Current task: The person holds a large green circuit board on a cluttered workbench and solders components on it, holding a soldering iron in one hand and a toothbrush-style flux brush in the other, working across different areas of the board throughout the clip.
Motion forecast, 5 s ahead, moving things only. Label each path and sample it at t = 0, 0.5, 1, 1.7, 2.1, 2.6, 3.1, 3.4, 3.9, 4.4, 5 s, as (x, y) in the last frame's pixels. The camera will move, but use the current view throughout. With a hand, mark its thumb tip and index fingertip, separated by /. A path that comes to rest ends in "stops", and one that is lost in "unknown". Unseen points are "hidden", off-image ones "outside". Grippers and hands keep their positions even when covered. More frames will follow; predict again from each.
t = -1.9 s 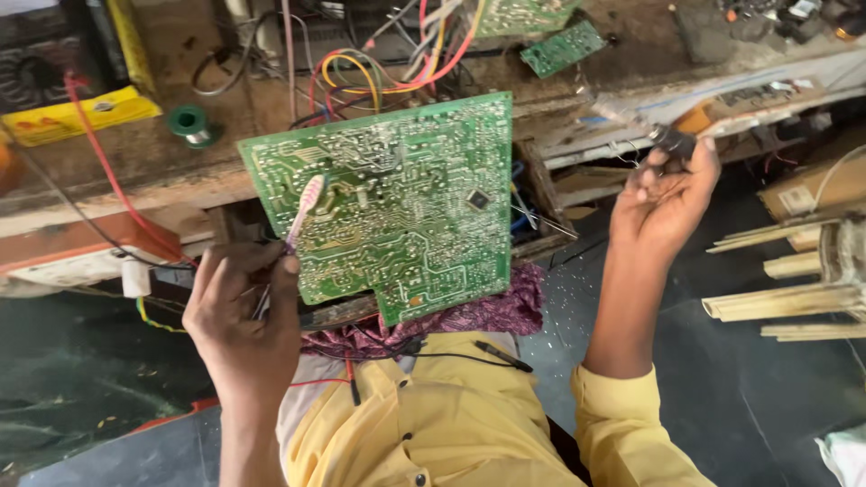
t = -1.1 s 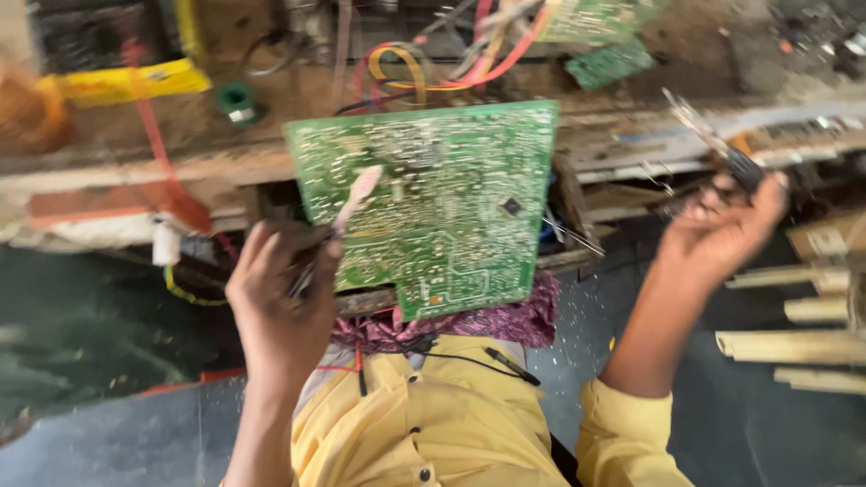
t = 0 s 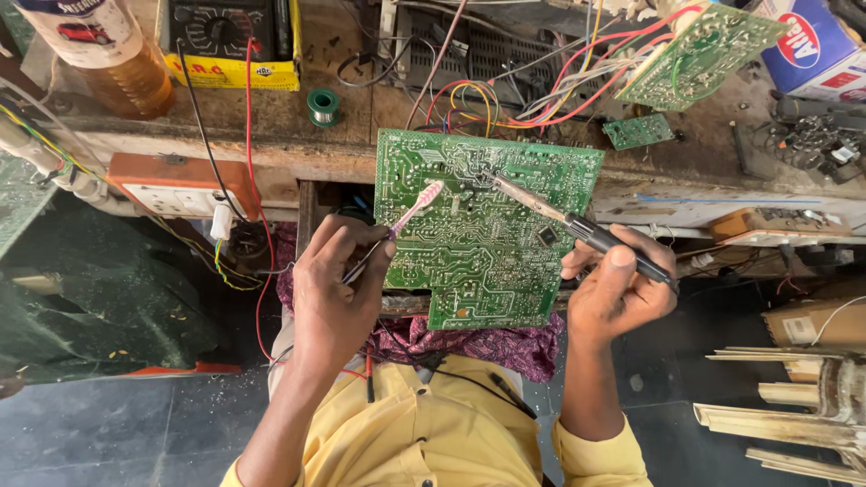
black-handled soldering iron: (574, 225) (563, 228) (561, 224) (561, 221) (573, 221) (571, 220) (568, 216) (568, 216) (558, 214) (557, 221) (678, 222)
left hand: (388, 245)/(379, 238) (382, 242)/(373, 234) (381, 242)/(373, 233) (374, 241)/(369, 229) (379, 244)/(373, 233) (382, 245)/(377, 233) (383, 244)/(378, 230) (383, 243)/(378, 229) (381, 241)/(375, 229) (380, 244)/(375, 232) (399, 236)/(393, 221)
right hand: (623, 254)/(622, 230) (603, 262)/(613, 236) (597, 258)/(608, 233) (593, 253)/(610, 230) (611, 250)/(620, 229) (620, 240)/(612, 224) (616, 232)/(592, 231) (620, 233)/(593, 234) (607, 229)/(578, 235) (609, 235)/(579, 240) (733, 247)/(702, 240)

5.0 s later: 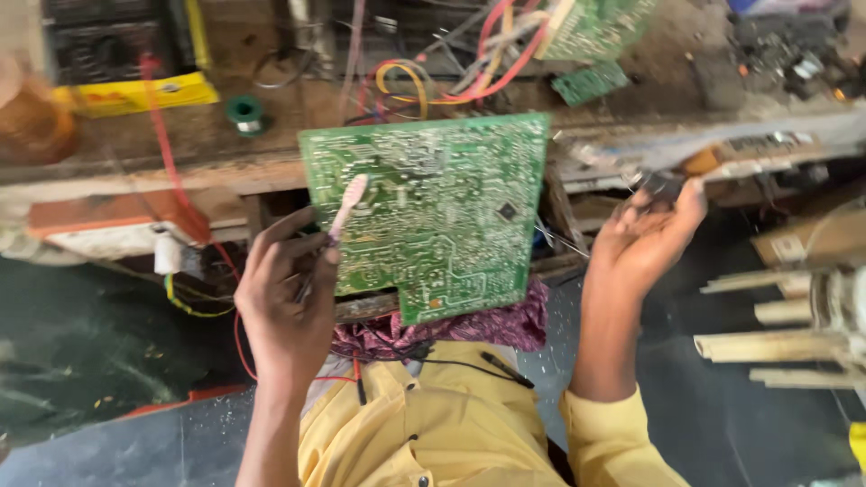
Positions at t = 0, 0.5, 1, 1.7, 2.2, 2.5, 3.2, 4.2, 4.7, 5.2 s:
pink and purple toothbrush: (334, 235) (368, 227) (352, 235) (331, 240) (283, 245) (270, 251) (271, 252) (349, 247) (293, 239) (275, 259)
black-handled soldering iron: (639, 179) (663, 166) (640, 191) (534, 179) (495, 162) (485, 164) (485, 163) (545, 171) (503, 166) (481, 164)
left hand: (332, 252)/(322, 237) (368, 243)/(359, 227) (352, 249)/(342, 236) (329, 256)/(319, 243) (278, 260)/(272, 251) (267, 267)/(261, 255) (268, 267)/(261, 258) (341, 253)/(339, 252) (291, 256)/(280, 250) (271, 274)/(260, 269)
right hand: (699, 197)/(667, 194) (707, 176)/(682, 176) (714, 205)/(688, 196) (601, 171)/(576, 185) (557, 144)/(538, 166) (545, 143)/(524, 166) (543, 142)/(521, 168) (615, 161)/(585, 177) (568, 147)/(549, 168) (542, 145)/(520, 167)

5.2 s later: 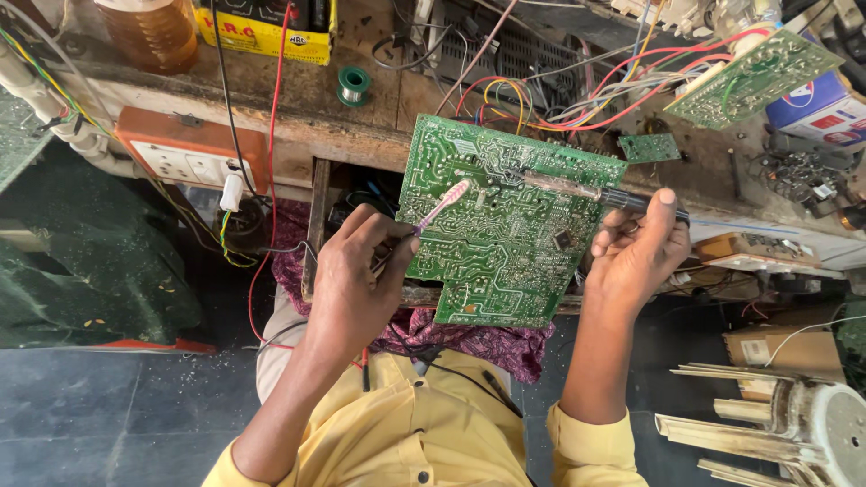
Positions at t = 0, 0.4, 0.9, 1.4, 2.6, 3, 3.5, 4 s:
pink and purple toothbrush: (419, 229) (431, 217) (478, 237) (438, 225) (462, 229) (459, 233) (506, 196) (517, 234)
black-handled soldering iron: (604, 195) (605, 196) (668, 202) (621, 216) (590, 243) (581, 248) (580, 248) (669, 276)
left hand: (412, 241)/(404, 233) (424, 229)/(416, 221) (469, 249)/(467, 245) (434, 239)/(423, 234) (456, 242)/(446, 237) (454, 246)/(444, 240) (497, 206)/(492, 198) (509, 243)/(506, 237)
right hand: (672, 194)/(638, 207) (670, 188)/(641, 206) (741, 210)/(702, 224) (693, 225)/(660, 229) (618, 272)/(609, 259) (607, 279)/(596, 274) (606, 281)/(595, 269) (708, 303)/(691, 293)

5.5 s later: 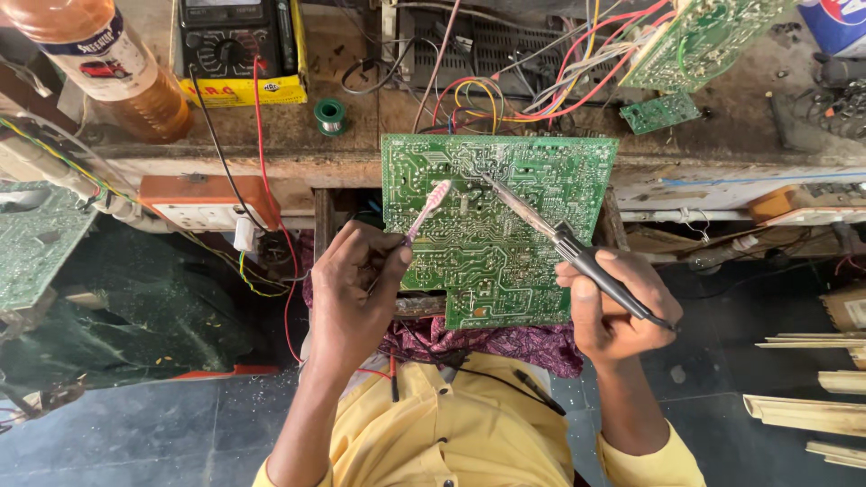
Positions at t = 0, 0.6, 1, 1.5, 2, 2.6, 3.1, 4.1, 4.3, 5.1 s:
pink and purple toothbrush: (410, 235) (419, 234) (429, 217) (458, 196) (464, 233) (363, 223) (357, 223) (361, 225) stops
black-handled soldering iron: (562, 241) (562, 240) (559, 242) (567, 242) (649, 260) (534, 262) (522, 259) (560, 248) stops
left hand: (406, 249)/(399, 245) (415, 249)/(406, 244) (423, 231)/(414, 225) (452, 211)/(447, 205) (461, 245)/(458, 242) (372, 236)/(362, 229) (368, 236)/(354, 227) (372, 238)/(359, 231) stops
right hand: (588, 272)/(611, 253) (584, 270)/(604, 250) (578, 270)/(601, 250) (584, 274)/(610, 253) (702, 292)/(711, 280) (550, 293)/(550, 287) (541, 291)/(531, 286) (583, 284)/(624, 266) (578, 277)/(595, 253) (570, 277)/(614, 259)

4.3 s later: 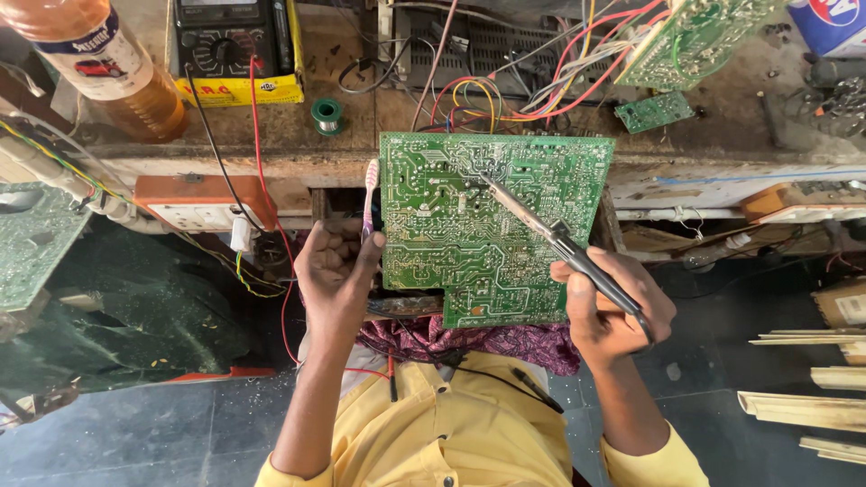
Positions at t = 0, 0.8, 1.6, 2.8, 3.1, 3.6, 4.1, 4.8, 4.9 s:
pink and purple toothbrush: (367, 225) (371, 223) (370, 220) (370, 219) (366, 219) (434, 195) (464, 232) (434, 213) (429, 214)
black-handled soldering iron: (558, 241) (561, 243) (562, 240) (546, 241) (543, 248) (548, 248) (640, 246) (577, 239) (568, 242)
left hand: (379, 237)/(364, 227) (383, 235)/(367, 228) (383, 233)/(367, 225) (382, 233)/(367, 225) (379, 232)/(363, 223) (430, 201)/(418, 199) (462, 239)/(451, 242) (429, 226)/(417, 233) (423, 226)/(411, 233)
right hand: (581, 271)/(598, 247) (574, 270)/(616, 252) (578, 268)/(600, 251) (558, 272)/(582, 252) (551, 278)/(578, 258) (556, 276)/(583, 257) (663, 290)/(695, 267) (598, 272)/(619, 250) (583, 274)/(605, 254)

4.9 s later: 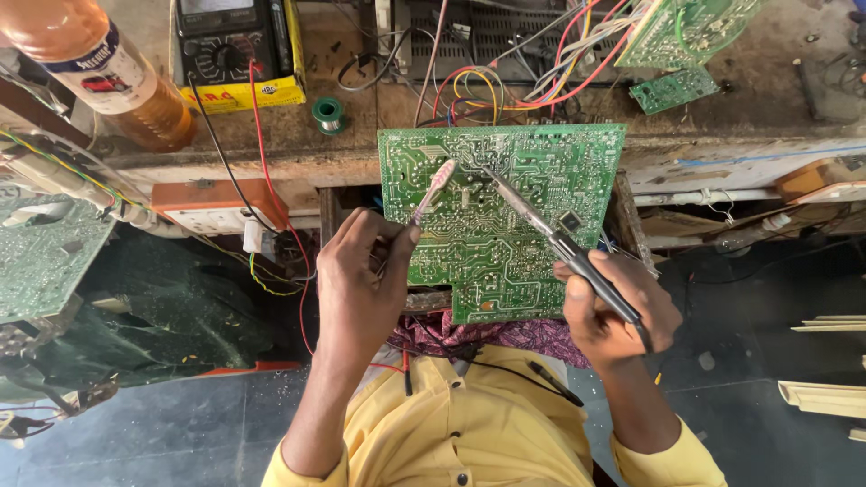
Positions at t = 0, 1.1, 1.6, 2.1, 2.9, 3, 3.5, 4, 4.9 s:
pink and purple toothbrush: (415, 218) (441, 204) (436, 227) (417, 218) (417, 214) (419, 213) (440, 196) (443, 222) (415, 229)
black-handled soldering iron: (562, 242) (567, 251) (595, 245) (561, 240) (559, 237) (558, 237) (560, 236) (645, 247) (560, 238)
left hand: (410, 230)/(398, 238) (444, 215)/(432, 221) (429, 236)/(415, 241) (413, 230)/(399, 236) (412, 225)/(400, 233) (415, 224)/(401, 230) (438, 205)/(422, 209) (442, 232)/(427, 239) (411, 236)/(396, 244)
right hand: (578, 276)/(600, 254) (587, 279)/(612, 256) (619, 281)/(660, 261) (581, 272)/(616, 249) (579, 267)/(612, 249) (582, 268)/(629, 254) (579, 266)/(601, 246) (680, 287)/(704, 262) (579, 268)/(607, 245)

